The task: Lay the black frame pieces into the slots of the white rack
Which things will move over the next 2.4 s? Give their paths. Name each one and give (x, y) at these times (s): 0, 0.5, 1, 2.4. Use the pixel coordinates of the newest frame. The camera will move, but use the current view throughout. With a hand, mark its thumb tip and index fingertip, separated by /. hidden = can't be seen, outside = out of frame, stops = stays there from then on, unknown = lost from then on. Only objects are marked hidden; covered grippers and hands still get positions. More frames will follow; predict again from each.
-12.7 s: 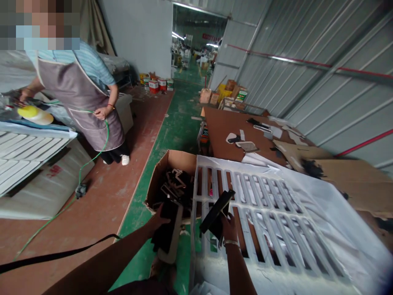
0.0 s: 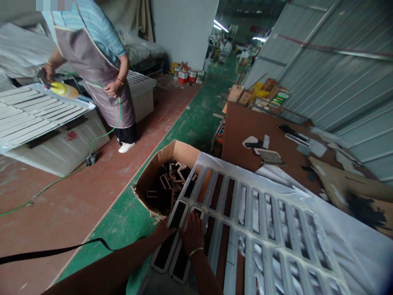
right hand: (182, 226)/(190, 214) (198, 217)/(198, 207) (195, 210)/(196, 206) (178, 224)/(190, 212)

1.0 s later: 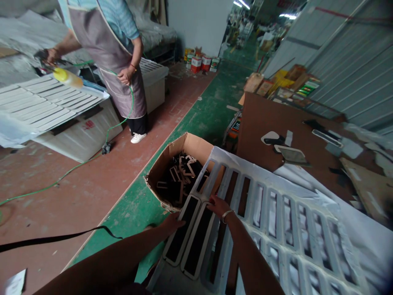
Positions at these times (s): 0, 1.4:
right hand: (209, 208)/(209, 204) (190, 220)/(204, 210)

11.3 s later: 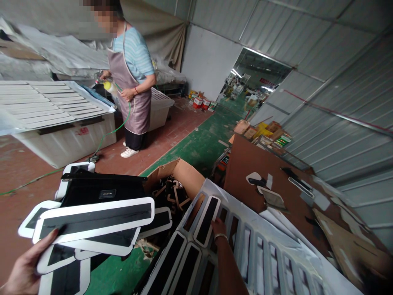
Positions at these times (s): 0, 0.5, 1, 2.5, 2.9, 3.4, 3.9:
stack of black frame pieces: hidden hidden (114, 221) (112, 218) (121, 218) (98, 211) (91, 217)
black frame piece with white rim: hidden (207, 222) (186, 231) stops
black frame piece with grey rim: hidden hidden hidden (120, 209) (149, 200) (198, 223) (212, 231)

